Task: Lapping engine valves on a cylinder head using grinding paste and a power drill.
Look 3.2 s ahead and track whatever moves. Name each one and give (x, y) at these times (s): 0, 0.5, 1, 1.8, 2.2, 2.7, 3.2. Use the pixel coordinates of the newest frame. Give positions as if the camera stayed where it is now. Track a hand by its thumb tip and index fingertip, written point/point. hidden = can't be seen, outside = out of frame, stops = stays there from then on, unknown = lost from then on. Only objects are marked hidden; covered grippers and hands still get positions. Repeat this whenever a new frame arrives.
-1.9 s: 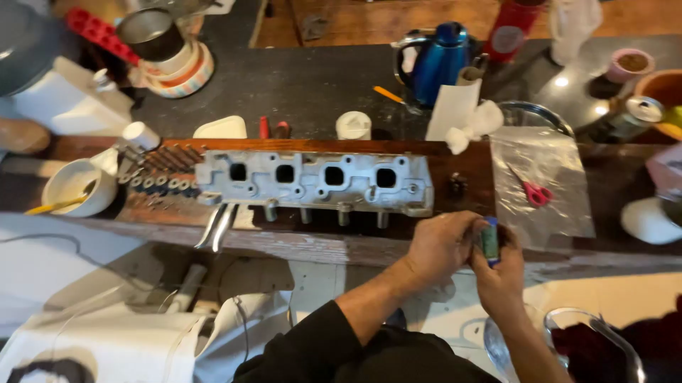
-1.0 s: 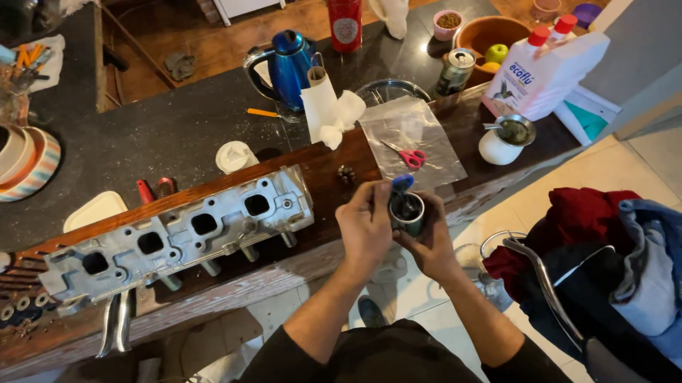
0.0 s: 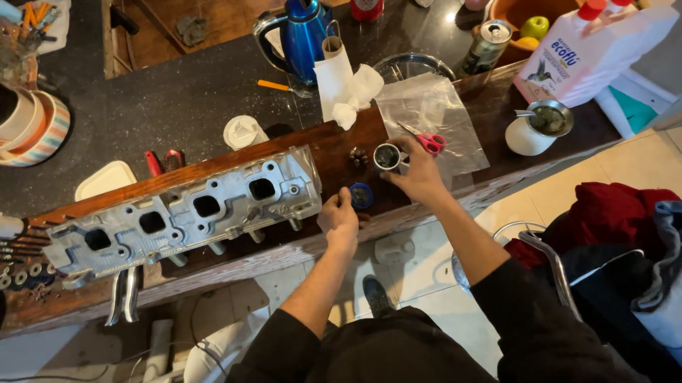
blue jar lid: (360, 196) (374, 194) (422, 193) (421, 196) (398, 204) (387, 211) (386, 211)
left hand: (350, 187)/(357, 202) (365, 184)/(368, 195) (377, 196)/(394, 210) (387, 227)/(390, 221) (380, 236)/(386, 211) (374, 228)/(391, 212) (376, 233)/(387, 218)
right hand: (380, 177)/(388, 143) (399, 184)/(409, 164) (435, 208)/(416, 191) (409, 228)/(432, 173) (394, 232)/(406, 184) (385, 231)/(388, 189) (385, 232)/(387, 190)

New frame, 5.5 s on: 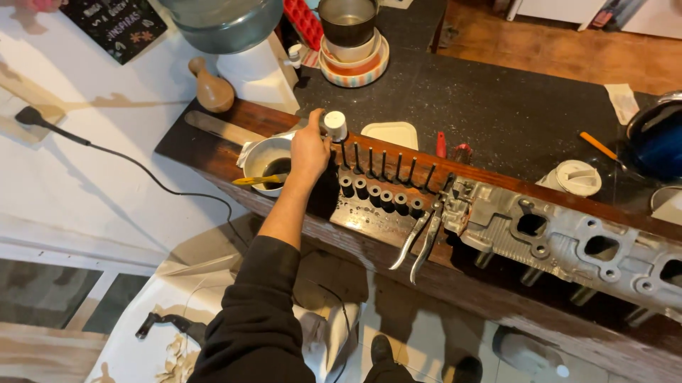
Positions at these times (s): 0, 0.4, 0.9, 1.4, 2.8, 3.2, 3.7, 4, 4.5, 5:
engine valve: (326, 138) (350, 193) (418, 346) (499, 318) (511, 337) (512, 327) (509, 324) (513, 326) (504, 332) (506, 327)
left hand: (328, 140)/(322, 112) (321, 140)/(308, 93) (407, 344)/(406, 280) outside/(422, 359) outside/(448, 359) outside/(453, 368) outside/(455, 375) outside outside/(453, 373) outside/(461, 379)

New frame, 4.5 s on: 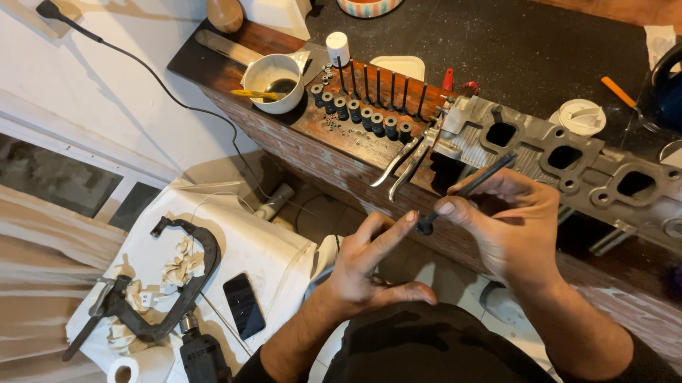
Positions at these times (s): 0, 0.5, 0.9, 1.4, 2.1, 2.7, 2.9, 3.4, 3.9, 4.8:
engine valve: (469, 187) (470, 179) (470, 176) (464, 176) (452, 189) (457, 179) (457, 177) (460, 174) (392, 152) (309, 81)
left hand: (432, 305)/(416, 216) (440, 285)/(423, 226) (431, 258)/(410, 216) (431, 263)/(420, 227) (434, 287)/(404, 213) (434, 262)/(414, 230) (427, 245)/(418, 228) (396, 250)/(387, 223) (245, 114)/(218, 114) (258, 118)/(227, 97)
right hand: (443, 213)/(458, 195) (446, 201)/(460, 191) (446, 195)/(465, 197) (441, 196)/(461, 197) (427, 210)/(447, 206) (434, 197)/(454, 201) (435, 192)/(457, 200) (439, 186)/(456, 196) (380, 168)/(383, 161) (306, 90)/(309, 85)

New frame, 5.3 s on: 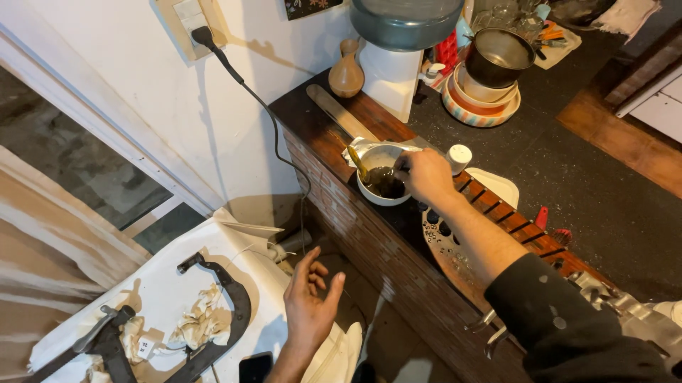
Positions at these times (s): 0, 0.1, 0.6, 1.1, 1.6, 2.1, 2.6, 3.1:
engine valve: (399, 171) (404, 166) (396, 173) (403, 168) outside (669, 249) (636, 278) (634, 287)
left hand: (339, 279)/(318, 251) (335, 289)/(315, 262) (342, 306)/(327, 278) (351, 314)/(342, 289) (426, 338)/(421, 306) (470, 324)/(456, 297) (456, 329)/(439, 302) (469, 327)/(451, 299)
right hand: (400, 174)/(403, 168) (404, 170)/(407, 166) (411, 173)/(413, 174) (415, 180)/(410, 167) outside (674, 264)/(658, 250) (637, 296)/(629, 292) (640, 303)/(630, 300)

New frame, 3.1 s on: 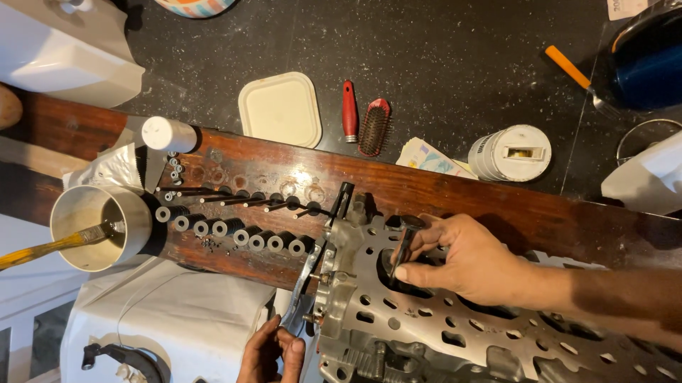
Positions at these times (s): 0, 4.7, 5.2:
left hand: (298, 346)/(276, 323) outside unknown

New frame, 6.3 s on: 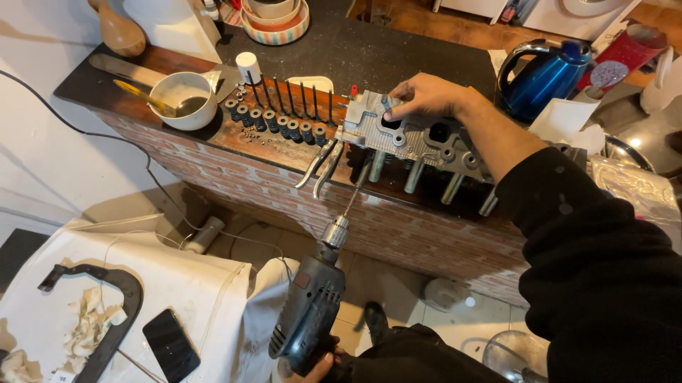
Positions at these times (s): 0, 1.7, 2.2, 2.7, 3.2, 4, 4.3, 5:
corded power drill: (309, 309) hidden hidden (331, 311) (331, 297) (333, 301) stops

